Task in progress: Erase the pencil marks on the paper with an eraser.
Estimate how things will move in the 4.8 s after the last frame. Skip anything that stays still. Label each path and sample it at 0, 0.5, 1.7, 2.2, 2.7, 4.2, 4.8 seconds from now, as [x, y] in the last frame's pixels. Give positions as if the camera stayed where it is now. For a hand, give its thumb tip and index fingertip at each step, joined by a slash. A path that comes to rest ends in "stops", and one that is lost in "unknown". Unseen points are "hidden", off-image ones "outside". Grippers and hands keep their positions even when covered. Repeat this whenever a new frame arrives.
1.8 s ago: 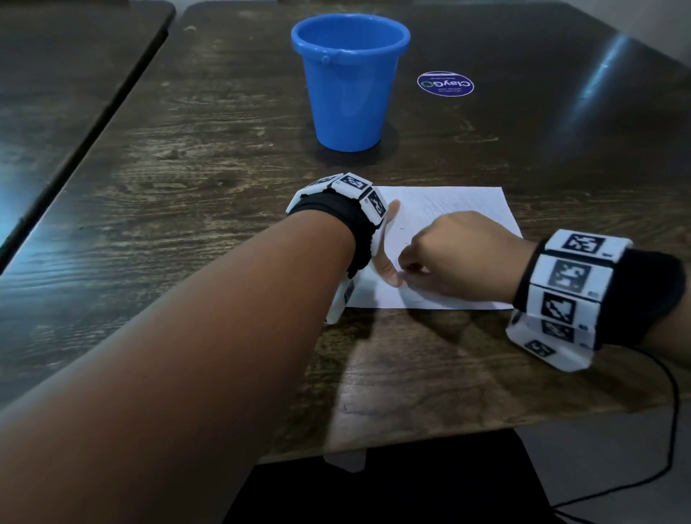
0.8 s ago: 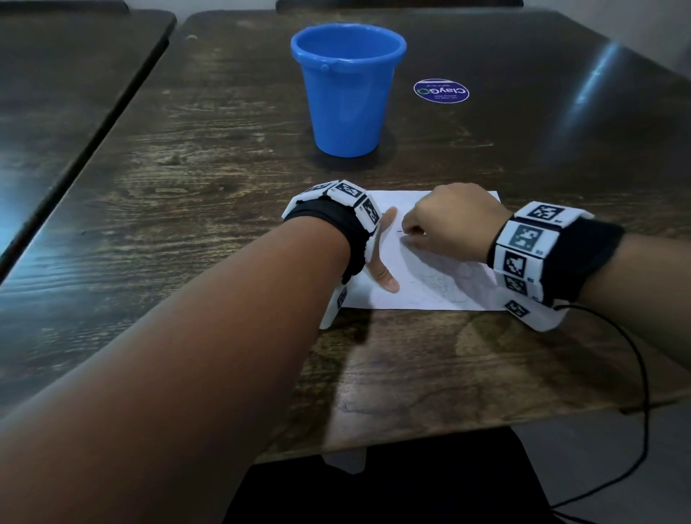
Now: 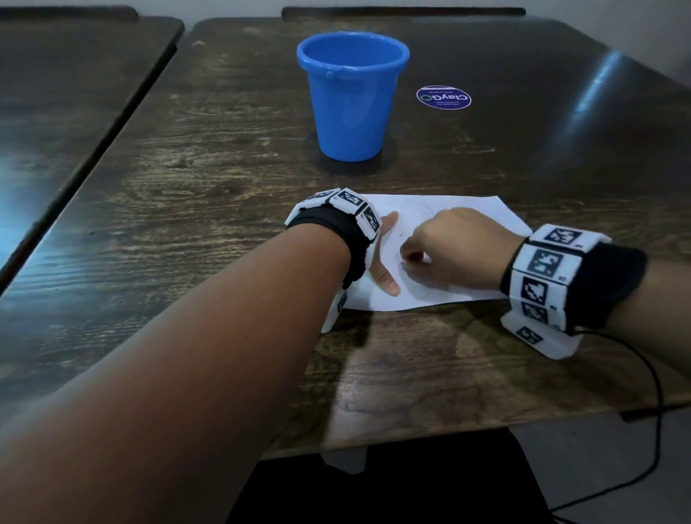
small white eraser: [406, 261] [410, 247] [411, 256] [410, 257] [403, 292] [404, 291] [397, 271]
right hand: [408, 259]/[421, 266] [412, 247]/[419, 251] [411, 255]/[421, 260] [411, 257]/[415, 260] [399, 292]/[395, 288] [404, 291]/[398, 288] [397, 272]/[397, 270]

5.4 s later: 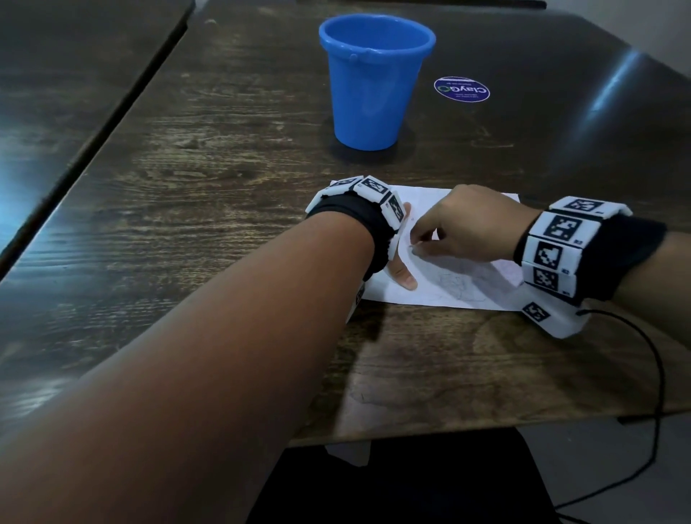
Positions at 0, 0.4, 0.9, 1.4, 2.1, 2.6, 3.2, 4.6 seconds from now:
small white eraser: [412, 247] [421, 218] [437, 191] [427, 208] [427, 229] [426, 254] [422, 266] [426, 270]
right hand: [414, 249]/[413, 248] [424, 220]/[425, 222] [443, 191]/[442, 200] [430, 209]/[429, 211] [428, 230]/[428, 232] [427, 253]/[421, 253] [422, 266]/[414, 262] [429, 269]/[422, 266]

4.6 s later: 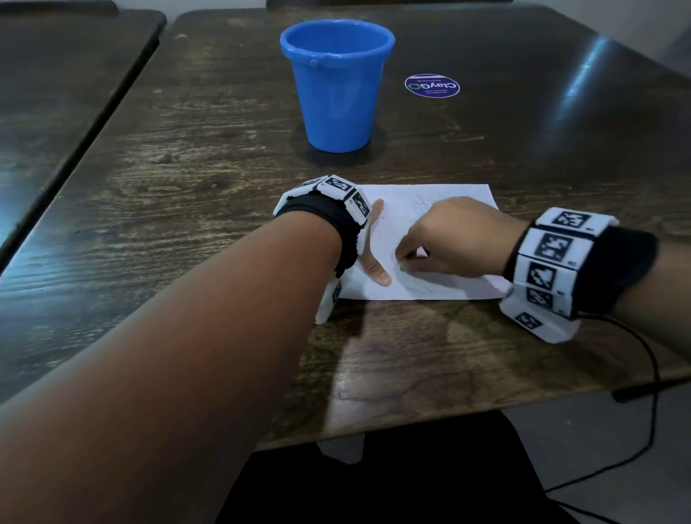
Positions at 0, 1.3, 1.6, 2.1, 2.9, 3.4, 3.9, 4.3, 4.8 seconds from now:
small white eraser: [399, 265] [406, 269] [399, 261] [397, 251] [402, 266] [400, 245] [396, 271] [396, 234] [402, 269]
right hand: [402, 264]/[396, 262] [405, 268]/[398, 265] [399, 260]/[398, 259] [399, 248]/[396, 246] [401, 265]/[395, 263] [402, 245]/[398, 243] [394, 270]/[391, 264] [397, 233]/[394, 233] [403, 268]/[396, 267]

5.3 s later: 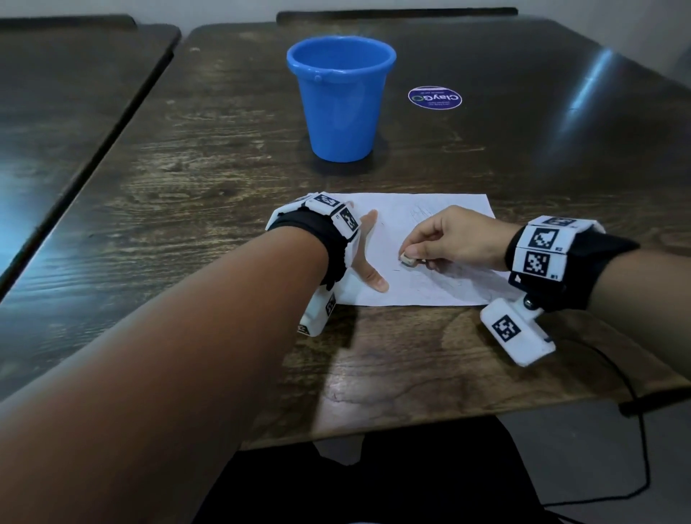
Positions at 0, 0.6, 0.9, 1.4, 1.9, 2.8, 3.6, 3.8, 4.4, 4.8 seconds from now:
left hand: [395, 296]/[377, 209] [403, 280]/[385, 243] [440, 327]/[413, 254] [421, 271]/[399, 228] [404, 241]/[393, 218] [397, 310]/[367, 244] [385, 300]/[330, 257] [397, 292]/[352, 235] [373, 252]/[333, 208] [378, 237]/[324, 234]
right hand: [408, 255]/[404, 260] [454, 233]/[458, 244] [445, 233]/[452, 232] [432, 237]/[442, 236] [430, 229]/[444, 233] [430, 228]/[444, 235] [437, 232]/[447, 232] [434, 233]/[443, 235] [434, 227]/[441, 226] [433, 227]/[441, 228]

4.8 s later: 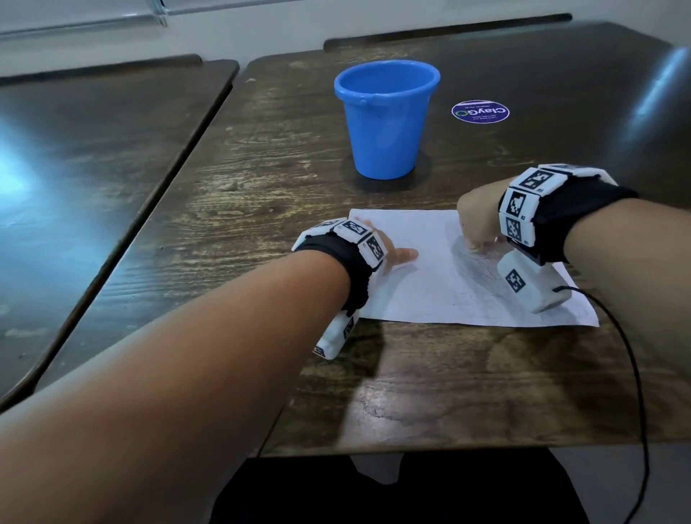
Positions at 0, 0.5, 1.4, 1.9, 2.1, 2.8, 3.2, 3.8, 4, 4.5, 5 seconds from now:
left hand: [421, 253]/[366, 249] [404, 250]/[356, 254] [406, 249]/[363, 246] [410, 247]/[376, 221] [414, 240]/[374, 219] [413, 246]/[367, 222] [433, 319]/[394, 301] [424, 327]/[383, 268] [405, 345]/[369, 309] [394, 316]/[379, 305] [431, 278]/[419, 270]
right hand: [479, 243]/[488, 245] [483, 243]/[491, 242] [484, 240]/[486, 239] [480, 236]/[484, 239] [479, 229]/[484, 236] [477, 226]/[482, 233] [472, 229]/[481, 236] [472, 236]/[481, 242] [471, 233]/[481, 239] [470, 232]/[478, 238] [483, 239]/[492, 243]

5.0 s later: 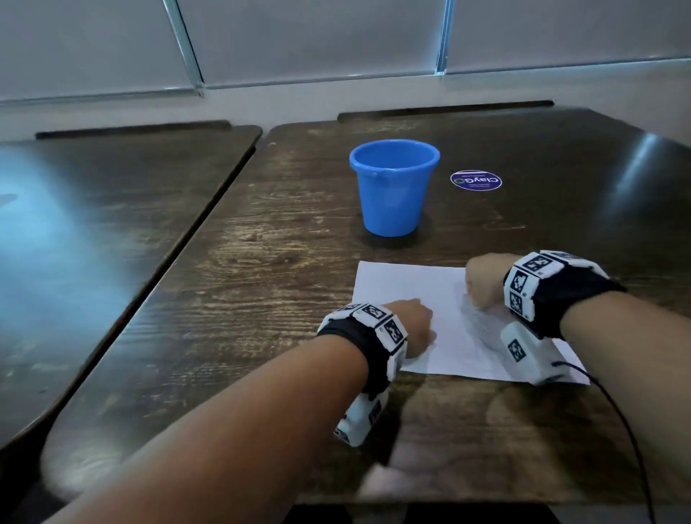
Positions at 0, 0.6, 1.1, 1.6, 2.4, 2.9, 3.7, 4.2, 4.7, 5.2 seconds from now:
small white eraser: hidden [475, 290] [454, 282] [451, 280] [444, 279] [447, 285] [441, 288] [441, 291] [450, 301] [452, 319]
left hand: [432, 330]/[421, 322] [432, 348]/[436, 281] [435, 350]/[442, 277] [446, 357]/[442, 277] unknown
right hand: [479, 296]/[487, 300] [479, 289]/[475, 290] [458, 283]/[453, 280] [458, 279]/[451, 279] [452, 277]/[447, 281] [450, 284]/[448, 284] [448, 287]/[443, 292] [456, 293]/[454, 301] [459, 300]/[461, 308] [460, 313]/[453, 321]

